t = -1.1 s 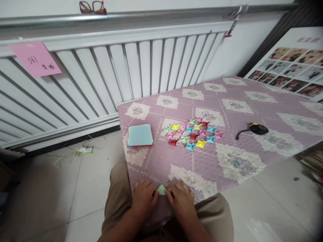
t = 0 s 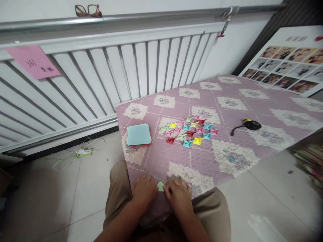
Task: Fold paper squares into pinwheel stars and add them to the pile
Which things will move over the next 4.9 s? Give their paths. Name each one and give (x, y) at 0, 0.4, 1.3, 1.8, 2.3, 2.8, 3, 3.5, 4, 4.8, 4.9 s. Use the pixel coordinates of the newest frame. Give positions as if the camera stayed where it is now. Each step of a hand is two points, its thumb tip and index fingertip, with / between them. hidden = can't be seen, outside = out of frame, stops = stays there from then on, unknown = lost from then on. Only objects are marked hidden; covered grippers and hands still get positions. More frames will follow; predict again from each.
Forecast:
left hand: (155, 185)/(154, 185) (158, 188)/(158, 186) (160, 192)/(163, 189) (159, 190)/(163, 189) (153, 187)/(158, 178) (156, 199)/(160, 190) (156, 201)/(158, 190) (155, 201)/(157, 190) (152, 201)/(158, 190) (156, 187)/(158, 184) (156, 186)/(159, 184)
right hand: (166, 185)/(168, 191) (167, 185)/(169, 191) (171, 198)/(166, 191) (170, 200)/(165, 189) (164, 205)/(158, 190) (164, 204)/(158, 190) (165, 205)/(160, 190) (166, 204)/(160, 191) (165, 193)/(161, 186) (167, 189)/(163, 188) (167, 189)/(164, 188)

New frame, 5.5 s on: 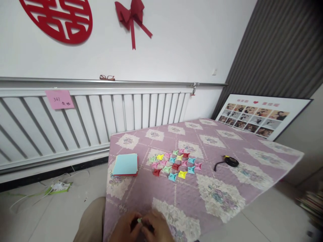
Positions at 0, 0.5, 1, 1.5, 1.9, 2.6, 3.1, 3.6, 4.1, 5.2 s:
light green folded paper: (139, 220) (149, 207) (150, 201) (150, 202) (150, 203) (149, 205) (150, 209) (152, 213) (150, 212) (149, 206)
left hand: (139, 223)/(143, 220) (146, 209)/(150, 204) (151, 199)/(151, 198) (154, 202)/(151, 199) (154, 205)/(151, 200) (148, 209)/(152, 200) (148, 211)/(155, 209) (149, 215)/(152, 218) (146, 216)/(148, 220) (155, 209)/(149, 214)
right hand: (143, 228)/(142, 223) (149, 214)/(145, 203) (152, 207)/(151, 204) (152, 207)/(151, 205) (152, 208)/(151, 206) (152, 204)/(149, 207) (154, 205)/(152, 208) (154, 207)/(153, 210) (151, 222)/(147, 222) (153, 207)/(154, 211)

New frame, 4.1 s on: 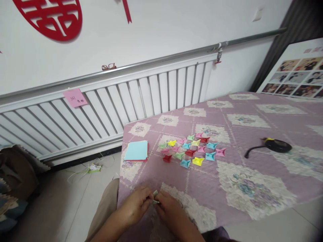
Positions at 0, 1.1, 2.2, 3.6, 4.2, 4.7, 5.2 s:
light green folded paper: (155, 197) (155, 191) (157, 196) (157, 198) (153, 202) stops
left hand: (151, 200)/(153, 204) (160, 195)/(155, 198) (159, 199)/(159, 206) (156, 199)/(158, 197) (148, 202)/(150, 202) (146, 201)/(148, 200) (147, 198)/(149, 198)
right hand: (157, 206)/(153, 206) (158, 192)/(160, 196) (160, 188)/(164, 197) (159, 189)/(161, 197) (158, 200)/(156, 199) stops

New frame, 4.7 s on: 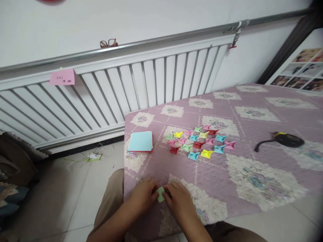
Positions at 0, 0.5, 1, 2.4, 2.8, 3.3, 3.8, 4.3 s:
left hand: (155, 193)/(157, 192) (156, 190)/(157, 190) (156, 190)/(158, 191) (157, 190)/(157, 193) (158, 193)/(156, 197) (156, 196)/(155, 200) (155, 197)/(155, 200) (154, 199)/(158, 198)
right hand: (166, 192)/(164, 192) (166, 192)/(165, 194) (166, 193)/(165, 195) (166, 194)/(164, 197) (165, 194)/(164, 198) (163, 196)/(164, 202) (163, 199)/(161, 201) (163, 199)/(162, 202)

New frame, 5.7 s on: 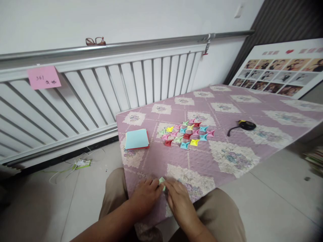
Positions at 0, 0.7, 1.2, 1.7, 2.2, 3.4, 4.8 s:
light green folded paper: (163, 183) (162, 182) (161, 183) (163, 183) (162, 183) (158, 195) (158, 192)
left hand: (158, 194)/(163, 185) (155, 193)/(160, 183) (155, 190)/(159, 185) (158, 183)/(157, 181) (157, 183)/(158, 181) (154, 198)/(155, 200) (152, 192)/(152, 196)
right hand: (172, 192)/(163, 182) (165, 195)/(159, 185) (166, 191)/(160, 186) (168, 184)/(165, 175) (167, 185)/(164, 179) (163, 198)/(157, 197) (162, 190)/(164, 195)

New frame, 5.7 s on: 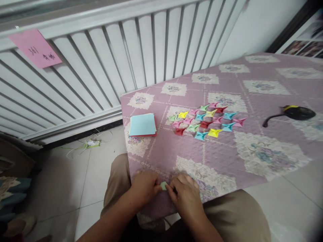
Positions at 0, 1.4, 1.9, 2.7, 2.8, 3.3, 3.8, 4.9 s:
left hand: (158, 185)/(157, 186) (160, 200)/(162, 189) (160, 200)/(161, 190) (154, 195)/(161, 190) (152, 195)/(161, 190) (156, 189)/(161, 185) (159, 187)/(161, 189) (156, 179)/(157, 180)
right hand: (168, 183)/(172, 189) (166, 205)/(162, 191) (161, 210)/(162, 192) unknown

